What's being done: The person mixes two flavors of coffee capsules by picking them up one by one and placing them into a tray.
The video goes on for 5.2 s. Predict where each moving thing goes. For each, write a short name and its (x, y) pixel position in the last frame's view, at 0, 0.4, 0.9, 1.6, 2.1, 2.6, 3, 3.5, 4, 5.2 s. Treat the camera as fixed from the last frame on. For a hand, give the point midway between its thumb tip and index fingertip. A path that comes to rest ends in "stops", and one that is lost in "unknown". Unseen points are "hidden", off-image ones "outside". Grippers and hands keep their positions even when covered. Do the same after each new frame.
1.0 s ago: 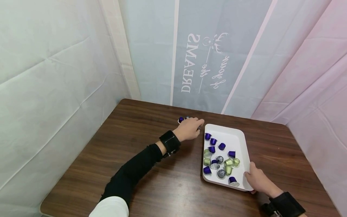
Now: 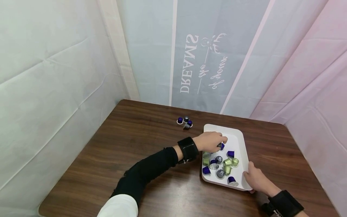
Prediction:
gray coffee capsule: (220, 145) (223, 146) (223, 156) stops
gray coffee capsule: (187, 127) (187, 127) hidden hidden hidden hidden hidden (213, 131) (219, 134) (221, 144)
left hand: (226, 147) (229, 148) (204, 128) (191, 127) (190, 131) (193, 129) (202, 130) (217, 133) (223, 136) (208, 126)

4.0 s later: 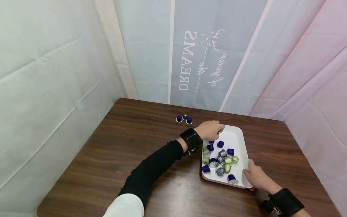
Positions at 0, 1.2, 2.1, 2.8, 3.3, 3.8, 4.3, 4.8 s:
gray coffee capsule: (219, 133) (220, 142) stops
dark blue coffee capsule: (179, 119) (179, 119) hidden (182, 122) (194, 123) (208, 127) (224, 133) (227, 143)
left hand: (222, 135) (207, 125) (182, 124) (184, 123) (197, 124) (213, 129) (227, 135) (231, 145)

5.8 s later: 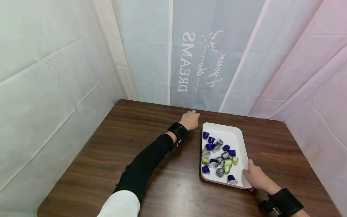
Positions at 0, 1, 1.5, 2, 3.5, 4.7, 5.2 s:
dark blue coffee capsule: hidden hidden hidden hidden (219, 131) (236, 142) (236, 142)
left hand: (202, 119) (193, 124) (193, 129) (192, 129) (221, 133) (199, 117) (191, 120)

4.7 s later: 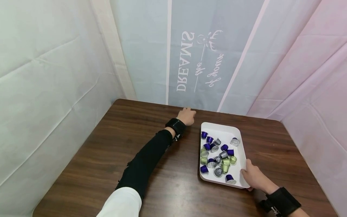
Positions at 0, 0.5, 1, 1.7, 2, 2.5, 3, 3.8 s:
gray coffee capsule: hidden hidden hidden (176, 122) (180, 120) (195, 121) (208, 125) hidden
left hand: (197, 117) (189, 120) (185, 122) (179, 121) (183, 120) (198, 122) (213, 128) unknown

